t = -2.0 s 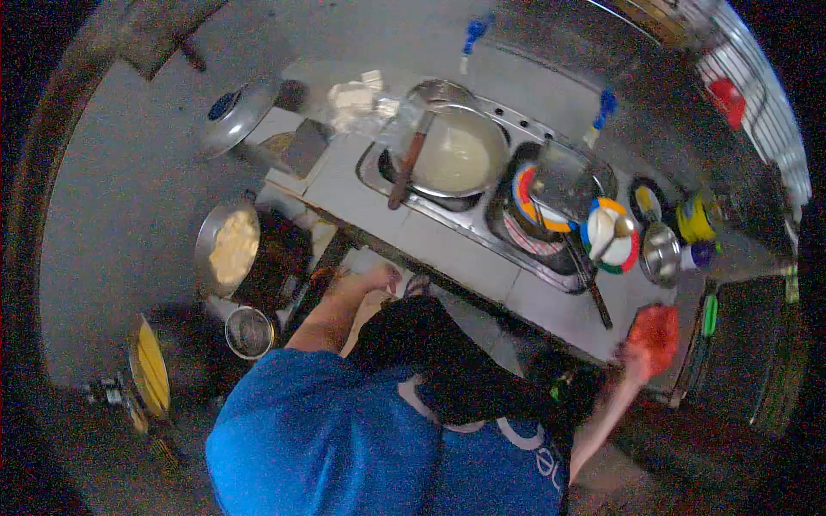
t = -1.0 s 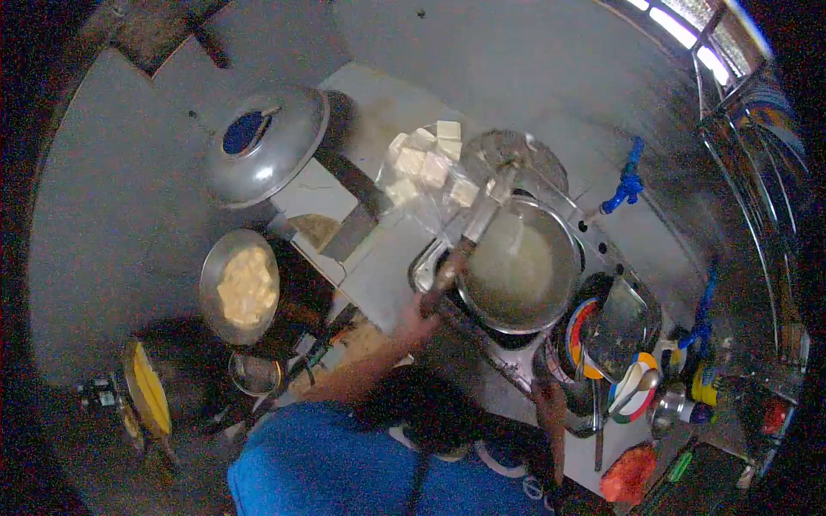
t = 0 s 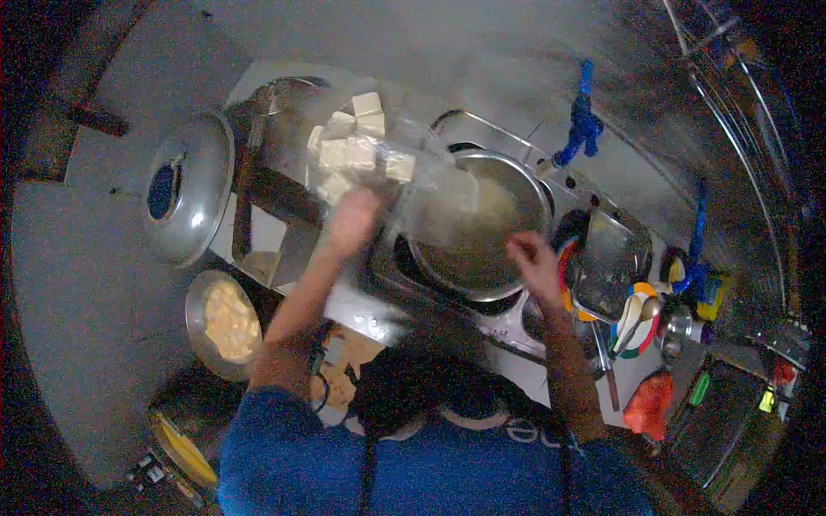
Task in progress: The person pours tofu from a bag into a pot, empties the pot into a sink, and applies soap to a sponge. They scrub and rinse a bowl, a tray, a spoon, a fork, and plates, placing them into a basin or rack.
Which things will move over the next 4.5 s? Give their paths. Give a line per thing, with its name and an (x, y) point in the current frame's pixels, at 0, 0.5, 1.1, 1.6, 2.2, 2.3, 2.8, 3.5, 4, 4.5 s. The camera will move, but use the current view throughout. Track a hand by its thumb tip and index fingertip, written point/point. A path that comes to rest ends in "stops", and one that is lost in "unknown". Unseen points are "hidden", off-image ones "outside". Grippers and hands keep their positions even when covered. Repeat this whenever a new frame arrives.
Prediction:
large steel basin: (478, 226) (477, 224) (474, 228) (473, 230) (468, 236) (463, 237) (447, 231) (475, 238) (478, 237) (470, 229)
clear plastic bag of tofu: (365, 155) (365, 154) (328, 146) (370, 135) (361, 142) stops
left hand: (369, 212)/(374, 201) (398, 168)/(400, 158) (275, 119)/(271, 118) (350, 151)/(331, 144) (421, 225)/(418, 216) (439, 220)/(435, 208) (523, 269)/(519, 261) (478, 271)/(466, 259) (431, 269)/(430, 267) (415, 258)/(419, 263)
right hand: (511, 248)/(514, 242) (520, 260)/(523, 255) (513, 280)/(515, 280) (507, 290)/(503, 292) (518, 293)/(522, 283) (509, 291)/(504, 285) (475, 297)/(473, 293) (511, 302)/(514, 294) (524, 289)/(539, 284) (533, 323)/(538, 319)

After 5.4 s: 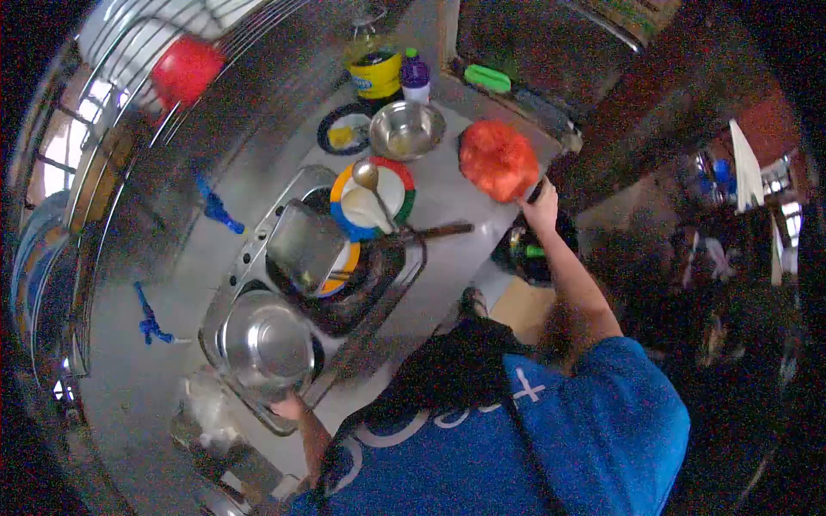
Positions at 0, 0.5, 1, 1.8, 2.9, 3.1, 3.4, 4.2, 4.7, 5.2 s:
left hand: (283, 390)/(270, 399) (366, 398)/(350, 400) (382, 402)/(378, 399) (263, 269)/(266, 262) (264, 246)/(271, 242) (318, 249)/(314, 247) (335, 200)/(327, 203) (346, 308)/(346, 310) (347, 281)/(348, 278) (348, 283)/(345, 275)
right hand: (519, 200)/(544, 176) (471, 173)/(471, 130) (290, 243)/(275, 203) (254, 212)/(245, 180) (405, 53)/(413, 41) (397, 57)/(403, 45) (401, 52)/(405, 39) (332, 121)/(333, 121) (336, 125)/(338, 126) (351, 119)/(354, 122)

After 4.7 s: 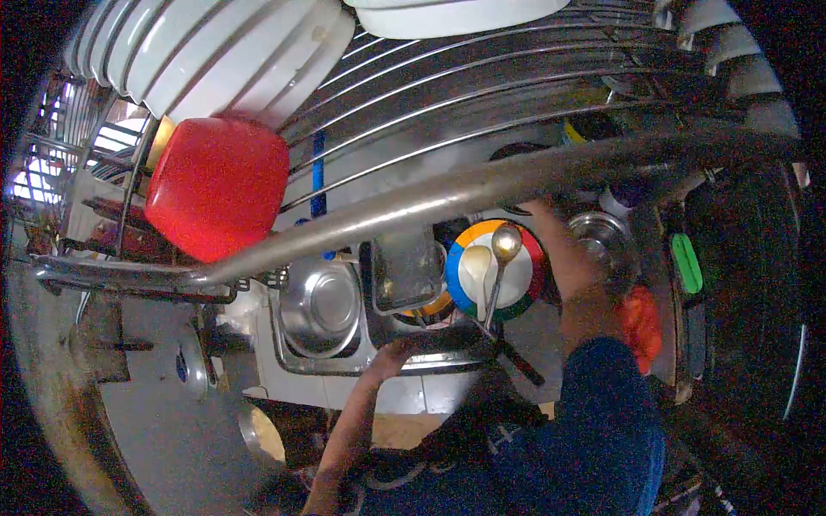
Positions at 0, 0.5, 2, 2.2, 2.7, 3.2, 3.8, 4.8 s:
yellow sponge: (512, 179) (512, 179) (512, 179) (503, 169) (494, 178) (440, 223) (410, 219) hidden
dark steel wool scourer: hidden (534, 175) hidden hidden hidden (466, 205) (546, 203) hidden
left hand: (411, 350)/(415, 344) (410, 351)/(415, 339) (422, 351)/(423, 344) (420, 353)/(421, 346) (455, 289)/(456, 278) (453, 218)/(456, 218) (427, 227)/(428, 226) (516, 266)/(516, 252)
right hand: (517, 180)/(519, 181) (536, 184)/(538, 188) (514, 172)/(519, 164) (515, 172)/(517, 163) (505, 182)/(511, 176) (462, 223)/(477, 218) (540, 207)/(553, 203) (638, 171)/(657, 163)

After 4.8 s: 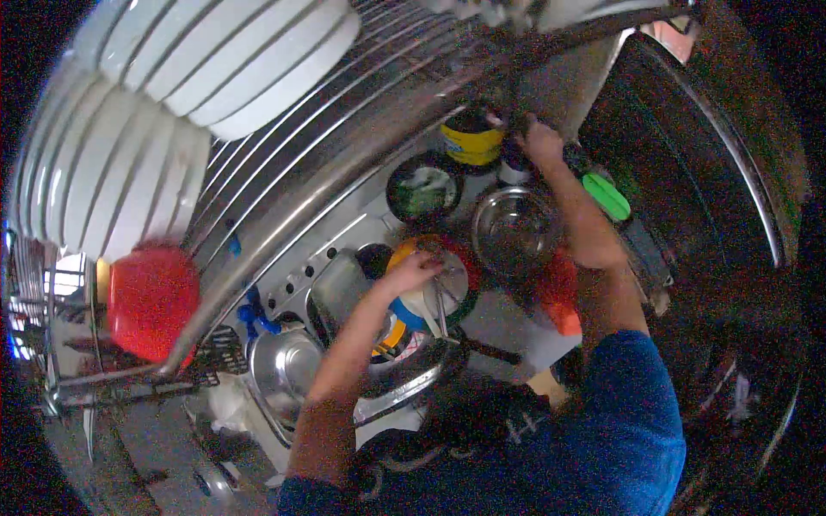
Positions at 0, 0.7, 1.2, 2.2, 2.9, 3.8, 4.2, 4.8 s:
purple bottle with white label: (516, 156) (485, 247) (430, 346) (407, 334) (409, 298) (412, 270) stops
left hand: (439, 269)/(435, 258) (495, 294)/(452, 237) (430, 394)/(407, 331) (374, 384)/(400, 317) (395, 329)/(396, 306) (405, 237)/(417, 247) (401, 254)/(412, 265) (410, 244)/(421, 256)
right hand: (516, 134)/(532, 119) (472, 212)/(484, 200) (405, 336)/(399, 305) (425, 309)/(427, 283) (432, 292)/(430, 275) (422, 237)/(412, 245) stops

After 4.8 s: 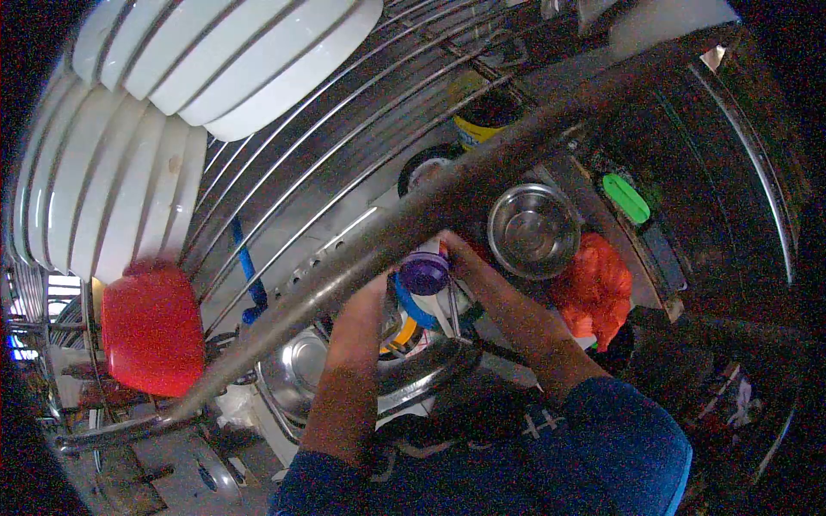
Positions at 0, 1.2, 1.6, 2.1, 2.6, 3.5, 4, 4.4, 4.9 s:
purple bottle with white label: (423, 267) (432, 257) (425, 300) (430, 376) (454, 379) (564, 202) (613, 200) stops
black soap bowl with green scouring pad: (432, 177) (432, 177) (432, 177) (432, 177) (432, 177) (432, 177) (448, 203) (424, 225) (424, 252)
large dish soap bottle with yellow label: (488, 120) (488, 120) (488, 120) (488, 120) (488, 120) (488, 120) (488, 120) (522, 160) (499, 182)
left hand: (427, 244)/(436, 256) (431, 261)/(436, 259) (421, 320)/(414, 304) (432, 403)/(429, 365) (455, 409)/(449, 358) (446, 299)/(451, 292) (445, 260)/(449, 256) (414, 277)/(419, 272) (394, 311)/(400, 305)
right hand: (436, 238)/(425, 243) (439, 251)/(448, 248) (447, 239)/(452, 234) (395, 355)/(406, 335) (443, 367)/(447, 352) (569, 187)/(566, 179) (592, 183)/(590, 172) (556, 168)/(552, 154) (419, 233)/(414, 222)

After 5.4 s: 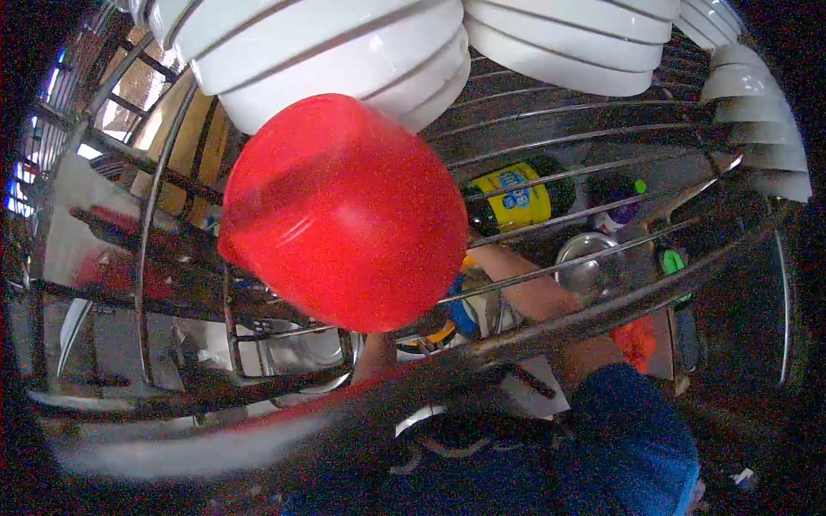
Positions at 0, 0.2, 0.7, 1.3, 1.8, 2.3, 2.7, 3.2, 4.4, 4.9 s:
black soap bowl with green scouring pad: hidden hidden hidden hidden hidden (410, 241) (437, 237) (380, 303) (259, 299) (263, 308)
large dish soap bottle with yellow label: (512, 196) (513, 194) (513, 196) (513, 199) (514, 197) (521, 184) (560, 192) (574, 200) (463, 230) (463, 230)
blue plastic tap with lever: (194, 282) (194, 282) (194, 282) (194, 282) (194, 282) (194, 282) (194, 282) (194, 282) (213, 258) (234, 243)
left hand: (420, 261)/(425, 259) (414, 269)/(418, 267) (399, 290)/(404, 288) (397, 308)/(402, 305) (392, 313)/(396, 311) (402, 290)/(399, 281) (417, 279)/(420, 274) (373, 338)/(374, 334) (257, 325)/(260, 320) (263, 331)/(264, 328)
right hand: (430, 229)/(427, 221) (429, 228)/(427, 221) (438, 232)/(435, 224) (438, 240)/(436, 231) (435, 237)/(434, 227) (431, 230)/(430, 217) (550, 139)/(557, 123) (592, 204)/(602, 191) (217, 264)/(221, 250) (252, 281)/(251, 291)

